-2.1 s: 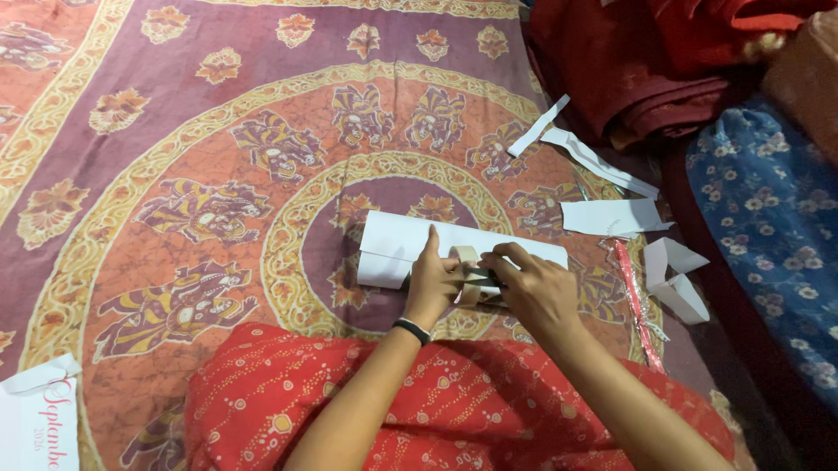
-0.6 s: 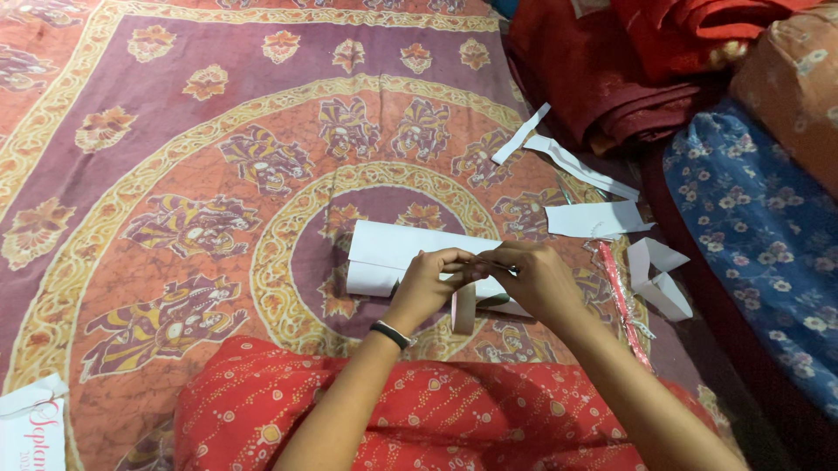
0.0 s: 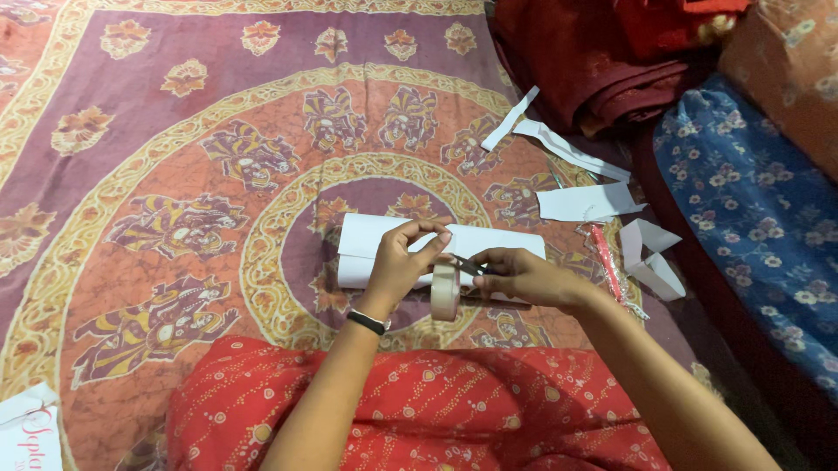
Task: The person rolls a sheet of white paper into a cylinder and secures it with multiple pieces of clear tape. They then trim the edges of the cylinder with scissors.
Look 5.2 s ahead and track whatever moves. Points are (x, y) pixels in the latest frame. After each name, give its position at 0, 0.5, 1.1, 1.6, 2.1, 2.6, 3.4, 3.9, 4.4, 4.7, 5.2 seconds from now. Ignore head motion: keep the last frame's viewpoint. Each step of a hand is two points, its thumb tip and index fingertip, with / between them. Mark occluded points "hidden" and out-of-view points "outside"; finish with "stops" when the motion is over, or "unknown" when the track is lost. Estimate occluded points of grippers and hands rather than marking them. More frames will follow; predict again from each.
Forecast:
roll of clear tape: (445, 290) (450, 295) (464, 304) (466, 273) (539, 281) (609, 288) stops
small black scissors: (471, 267) (484, 267) (486, 273) (514, 256) (582, 271) (548, 313) stops
left hand: (446, 234)/(447, 233) (453, 240)/(457, 239) (480, 254)/(478, 252) (456, 223)/(458, 225) (488, 233)/(488, 234) (521, 265)/(519, 253) (481, 296)/(497, 271) (480, 297)/(497, 275) (489, 313)/(508, 270) (491, 314)/(507, 267) (480, 326)/(504, 278)
right hand: (479, 281)/(470, 273) (488, 279)/(488, 282) (492, 280)/(491, 293) (489, 281)/(496, 265) (576, 287)/(597, 265) (542, 258)/(529, 255) (511, 276)/(513, 284) (507, 279)/(516, 289) (508, 277)/(516, 283) (501, 283)/(544, 266) (506, 273)/(524, 255)

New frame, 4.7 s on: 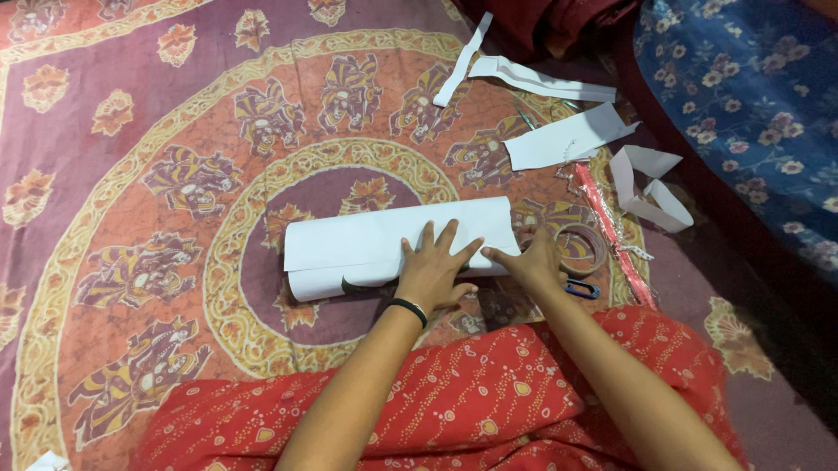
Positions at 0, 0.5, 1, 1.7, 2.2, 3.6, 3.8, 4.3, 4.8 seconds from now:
roll of clear tape: (579, 249) (579, 249) (579, 249) (579, 249) (584, 258) (607, 253) (606, 254) stops
left hand: (472, 293)/(481, 239) (463, 307)/(481, 251) (468, 307)/(481, 242) (479, 295)/(469, 222) (479, 275)/(463, 228) (543, 228)/(533, 217) (539, 225)/(531, 218) (534, 225)/(529, 222) (526, 228)/(520, 220)
right hand: (483, 254)/(531, 224) (486, 243)/(509, 214) (486, 236)/(510, 221) (562, 218)/(570, 204) (549, 260)/(570, 225) (551, 254)/(581, 208) stops

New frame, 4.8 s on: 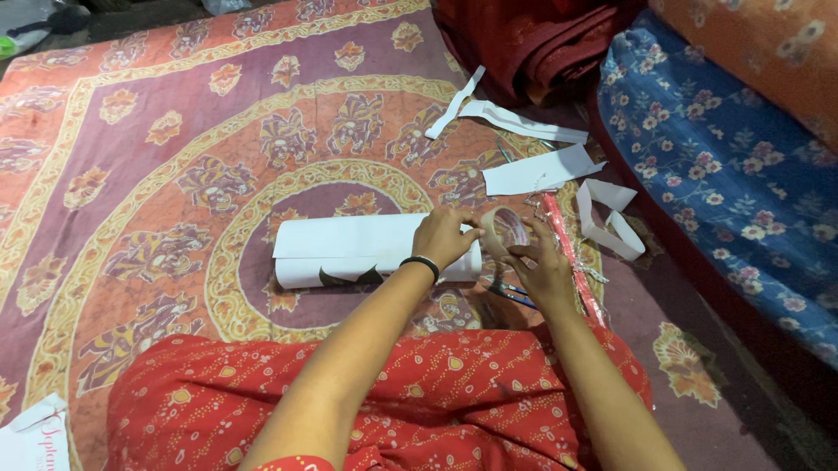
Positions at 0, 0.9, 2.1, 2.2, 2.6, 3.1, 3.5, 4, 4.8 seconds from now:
roll of clear tape: (503, 234) (499, 237) (489, 242) (487, 244) (441, 243) (413, 262) (408, 266) stops
small black scissors: (513, 288) (513, 288) (512, 288) (520, 282) (530, 213) (451, 233) (421, 237) (419, 239) (432, 235)
left hand: (481, 235)/(478, 229) (483, 245)/(467, 232) (479, 210)/(478, 213) (478, 204)/(479, 206) (437, 202)/(437, 206) (410, 211)/(411, 216) (402, 213)/(401, 218) (403, 214)/(401, 219) (408, 207)/(409, 205)
right hand: (503, 257)/(529, 219) (501, 263)/(517, 223) (526, 300)/(525, 284) (533, 294)/(534, 284) (521, 221)/(528, 234) (445, 239)/(472, 256) (422, 240)/(456, 255) (419, 239)/(453, 254) (431, 233)/(464, 249)

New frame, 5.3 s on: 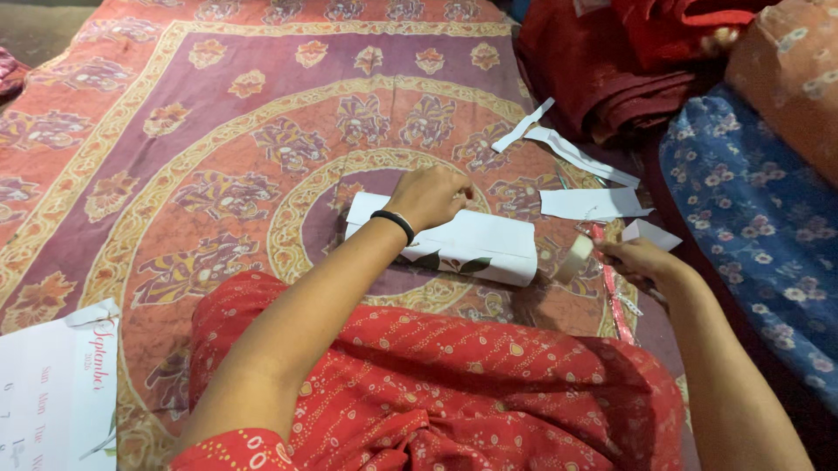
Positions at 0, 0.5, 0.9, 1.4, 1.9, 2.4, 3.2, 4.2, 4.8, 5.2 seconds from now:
roll of clear tape: (574, 259) (555, 248) stops
small black scissors: (602, 245) (551, 268) hidden hidden hidden hidden hidden hidden hidden hidden
left hand: (463, 199)/(468, 195) (420, 223)/(422, 221) (396, 222)/(399, 222) (393, 219)/(397, 215) (381, 223)/(358, 214) (387, 236)/(369, 226) (388, 235)/(359, 215) (397, 238)/(399, 237) stops
right hand: (595, 243)/(615, 265) (548, 271)/(550, 254) (457, 219)/(460, 212) (410, 220)/(415, 221) (413, 228)/(426, 226) (410, 242)/(419, 235) (408, 245)/(418, 235) (417, 249)/(403, 231) (432, 255)/(406, 236) (429, 258)/(410, 225)

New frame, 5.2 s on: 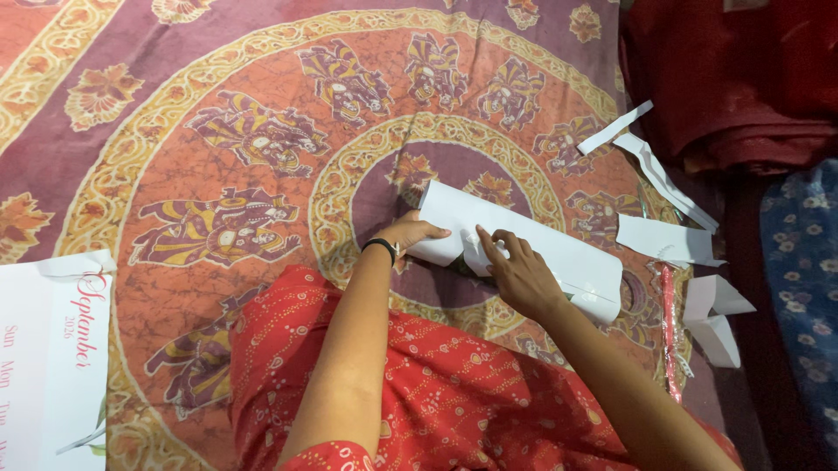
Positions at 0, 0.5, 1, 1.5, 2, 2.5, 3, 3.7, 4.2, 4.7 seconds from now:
white paper cylinder wrapped around a blue box: (517, 251) (514, 251) (515, 250) (513, 252) (517, 250) (514, 249) (513, 249) (507, 244) (515, 227) (544, 181)
left hand: (449, 233)/(444, 219) (446, 233)/(439, 221) (446, 234)/(438, 220) (448, 233)/(444, 220) (447, 232)/(439, 217) (446, 232)/(439, 215) (445, 231)/(438, 212) (435, 218)/(426, 207) (408, 180)/(409, 189) (534, 254)/(492, 165)
right hand: (493, 271)/(481, 227) (468, 286)/(468, 235) (467, 290)/(471, 239) (470, 292)/(477, 239) (469, 292)/(472, 247) (479, 289)/(481, 241) (485, 290)/(502, 240) (517, 291)/(540, 225) (510, 272)/(550, 186) (495, 236)/(602, 189)

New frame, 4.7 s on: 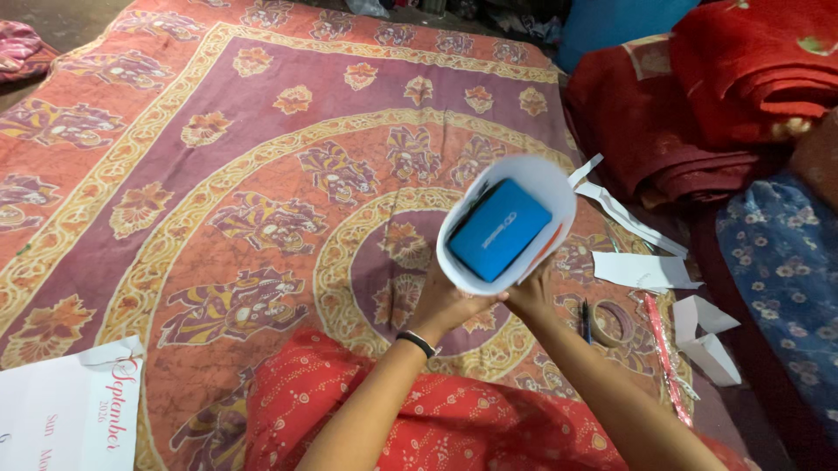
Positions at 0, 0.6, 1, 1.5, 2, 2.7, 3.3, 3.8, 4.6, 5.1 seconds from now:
white paper cylinder wrapped around a blue box: (504, 229) (513, 262) (510, 227) (518, 243) (528, 256) (513, 220) (570, 258) (551, 261) (571, 266) (570, 259)
left hand: (504, 291)/(456, 222) (478, 279)/(457, 221) (461, 260)/(444, 207) (470, 267)/(460, 214) (476, 271)/(472, 219) (547, 301)/(485, 202) (504, 278)/(536, 222) (533, 288)/(533, 232) (535, 295)/(532, 222) (520, 255)/(522, 215)
right hand: (472, 282)/(550, 228) (513, 270)/(537, 242) (519, 267)/(524, 252) (520, 282)/(530, 264) (526, 287)/(536, 270) (532, 276)/(547, 238) (562, 287)/(590, 257) (558, 297)/(578, 274) (576, 310)/(599, 277) (635, 269)/(605, 246)

